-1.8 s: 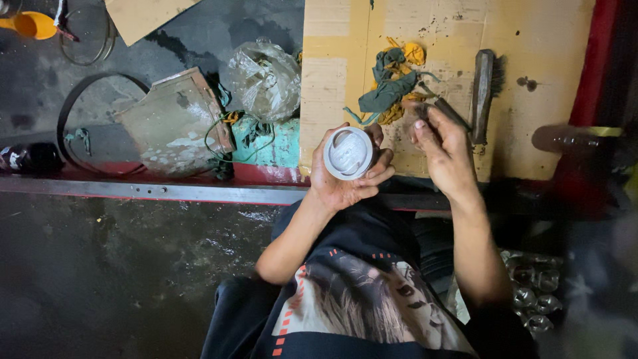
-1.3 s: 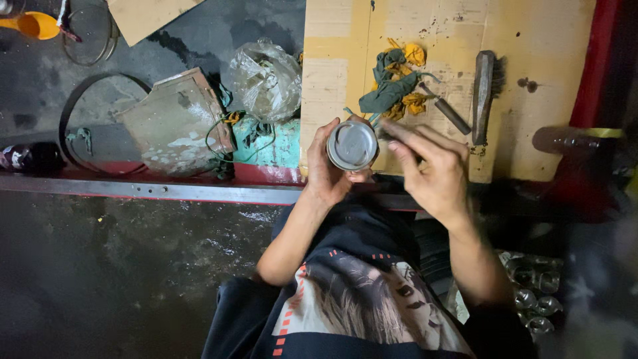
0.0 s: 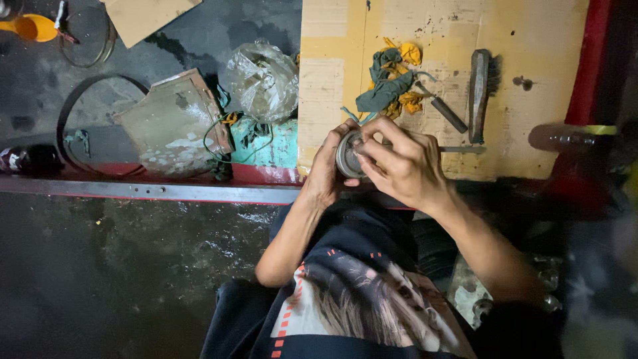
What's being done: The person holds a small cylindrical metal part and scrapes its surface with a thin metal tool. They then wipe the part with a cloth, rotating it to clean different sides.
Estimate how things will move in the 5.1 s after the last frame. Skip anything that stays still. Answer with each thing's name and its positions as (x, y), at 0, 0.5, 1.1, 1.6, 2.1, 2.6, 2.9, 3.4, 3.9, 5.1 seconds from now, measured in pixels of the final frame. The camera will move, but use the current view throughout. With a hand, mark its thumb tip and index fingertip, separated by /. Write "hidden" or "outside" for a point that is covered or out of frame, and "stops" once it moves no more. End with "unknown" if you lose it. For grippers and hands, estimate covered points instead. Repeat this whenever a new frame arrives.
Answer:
silver metal piston: (351, 155) (344, 145) (346, 147) (346, 153) (341, 136) (348, 142) (345, 128) (351, 138) (349, 146) (351, 108)
thin metal scraping tool: (449, 150) (428, 165) (429, 164) (439, 152) (420, 166) (405, 179) (397, 185) (409, 163) (406, 160) hidden
left hand: (336, 128)/(359, 129) (330, 120)/(347, 131) (341, 124)/(349, 137) (345, 132)/(352, 142) (347, 121)/(343, 125) (354, 124)/(357, 131) (350, 107)/(352, 111) (341, 109)/(361, 138) (343, 113)/(360, 144) (344, 79)/(363, 93)
right hand: (363, 157)/(362, 147) (352, 146)/(358, 139) (358, 146)/(366, 142) (360, 158)/(368, 155) (359, 130)/(364, 126) (370, 140)/(380, 142) (372, 120)/(375, 116) (404, 115)/(411, 109) (408, 120)/(408, 113) (398, 101)/(389, 94)

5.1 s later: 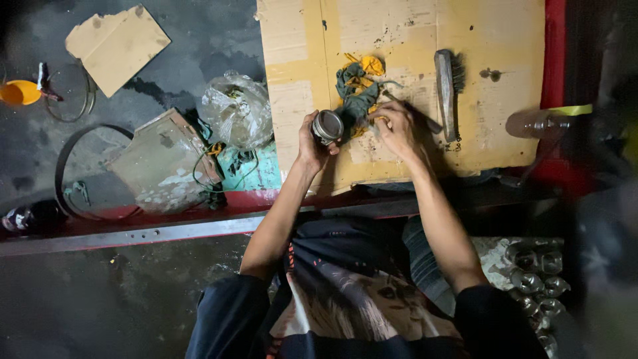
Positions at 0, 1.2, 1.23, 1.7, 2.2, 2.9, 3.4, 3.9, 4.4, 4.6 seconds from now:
silver metal piston: (327, 127) (329, 126) (328, 124) (336, 136) (322, 134) (329, 141) (334, 146) (324, 137) (311, 137) (311, 138)
dark green cloth rag: (357, 105) (345, 143) (341, 142) (349, 139) (336, 134) (318, 121) (329, 115) (331, 129) (332, 152) (324, 131)
left hand: (315, 100)/(335, 110) (314, 101)/(332, 102) (315, 101)/(332, 102) (324, 115)/(345, 110) (307, 104)/(325, 115) (312, 120)/(336, 107) (320, 126)/(330, 125) (302, 120)/(325, 109) (281, 130)/(302, 125) (288, 121)/(309, 125)
right hand: (372, 111)/(362, 106) (341, 116)/(343, 113) (340, 119)/(342, 116) (350, 135)/(352, 127) (342, 152)/(332, 142) (320, 151)/(306, 120) (336, 88)/(313, 71) (338, 161)/(324, 134) (339, 164)/(335, 150) (342, 147)/(336, 142)

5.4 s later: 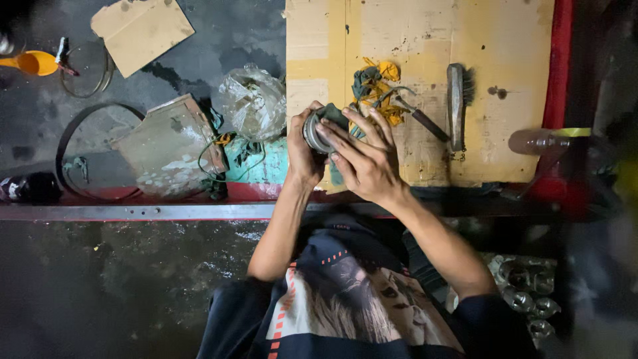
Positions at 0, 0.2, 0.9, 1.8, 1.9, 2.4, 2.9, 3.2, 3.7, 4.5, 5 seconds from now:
silver metal piston: (319, 132) (317, 131) (327, 133) (338, 140) (336, 139) (330, 136) (331, 137) (332, 138) (334, 136) (327, 142) (357, 161)
dark green cloth rag: (335, 122) (329, 115) (340, 136) (396, 118) (397, 115) (395, 136) (379, 136) (377, 111) (366, 113) (331, 121) (356, 183)
left hand: (301, 112)/(321, 111) (299, 109)/(319, 117) (309, 115)/(330, 116) (327, 121)/(341, 126) (327, 119)/(337, 131) (310, 116)/(328, 126) (312, 116)/(328, 126) (313, 117)/(329, 128) (312, 120)/(335, 132) (324, 124)/(326, 118) (352, 157)/(347, 138)
right hand: (335, 151)/(324, 127) (330, 148)/(322, 121) (347, 159)/(338, 145) (409, 86)/(399, 75) (403, 106)/(396, 85) (430, 95)/(413, 110) (392, 102)/(406, 126) (394, 126)/(404, 106) (363, 157)/(357, 144) (344, 160)/(345, 127) (358, 129)/(343, 139)

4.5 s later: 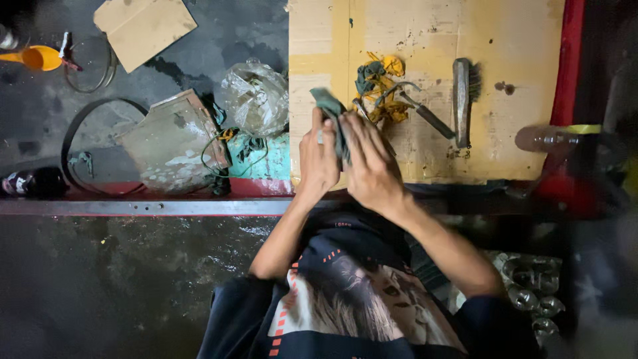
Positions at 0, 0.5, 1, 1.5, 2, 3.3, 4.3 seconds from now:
silver metal piston: (329, 139) (359, 158) (364, 144) (347, 135) (357, 136) (347, 147) (351, 138)
dark green cloth rag: (333, 118) (358, 180) (362, 167) (353, 115) (367, 129) (368, 142) (365, 126)
left hand: (327, 121)/(328, 115) (355, 154)/(350, 135) (359, 149)/(352, 131) (338, 116)/(342, 110) (343, 110)/(352, 122) (337, 122)/(354, 131) (334, 123)/(337, 114)
right hand: (347, 157)/(347, 124) (361, 126)/(345, 135) (371, 121)/(356, 129) (358, 143)/(363, 111) (357, 149)/(364, 116) (376, 154)/(371, 123) (348, 164)/(359, 113)

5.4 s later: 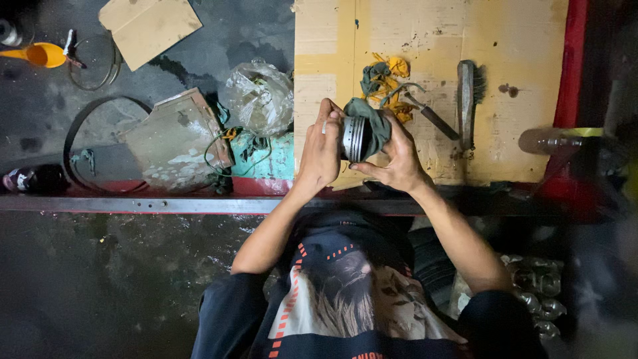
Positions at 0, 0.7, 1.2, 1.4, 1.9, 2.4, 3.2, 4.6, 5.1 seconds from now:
silver metal piston: (352, 139) (350, 140) (355, 147) (353, 146) (353, 142) (353, 147) (341, 131) hidden (354, 146)
dark green cloth rag: (370, 124) (368, 128) (377, 139) (375, 138) (371, 132) (372, 138) (401, 115) (345, 144) (381, 109)
left hand: (331, 112)/(341, 116) (332, 113)/(342, 120) (339, 118)/(352, 129) (338, 117)/(350, 128) (338, 119)/(344, 126) (335, 121)/(345, 132) (324, 109)/(351, 135) (342, 135)/(350, 135) (340, 124)/(351, 134)
right hand: (354, 170)/(369, 113) (350, 169)/(365, 113) (353, 168)/(374, 119) (351, 169)/(373, 118) (358, 170)/(368, 119) (354, 168)/(374, 126) (439, 141)/(421, 117) (354, 130)/(356, 128) (408, 95)/(408, 92)

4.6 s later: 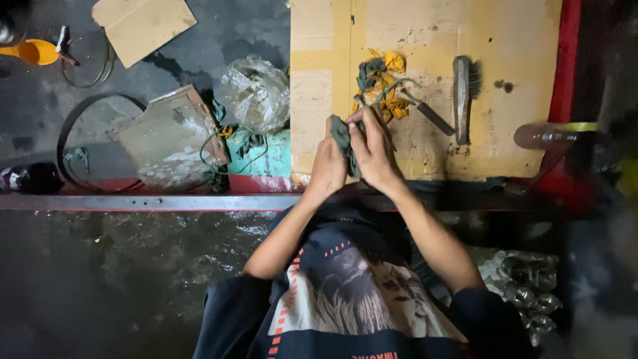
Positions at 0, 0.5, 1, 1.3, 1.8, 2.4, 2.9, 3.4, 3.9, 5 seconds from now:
silver metal piston: hidden (351, 141) hidden hidden hidden (345, 144) (345, 147) (345, 149) (359, 146) (377, 139)
dark green cloth rag: (342, 140) (378, 103) (333, 131) (335, 131) (343, 139) (380, 112) (327, 127) (345, 123) (358, 124) (381, 118)
left hand: (339, 131)/(347, 130) (336, 119)/(348, 130) (332, 120)/(350, 123) (334, 130)/(340, 108) (344, 139)/(347, 127) (333, 127)/(338, 122) (323, 136)/(334, 124) (331, 137)/(344, 125) (348, 138)/(354, 94) (364, 133)/(376, 109)
right hand: (351, 125)/(353, 123) (405, 88)/(405, 86) (378, 159)/(362, 155) (366, 156)/(383, 104) (363, 141)/(363, 117) (390, 119)/(399, 118) (367, 157)/(379, 112) (353, 162)/(366, 119) (361, 164)/(372, 119) (370, 161)/(395, 115)

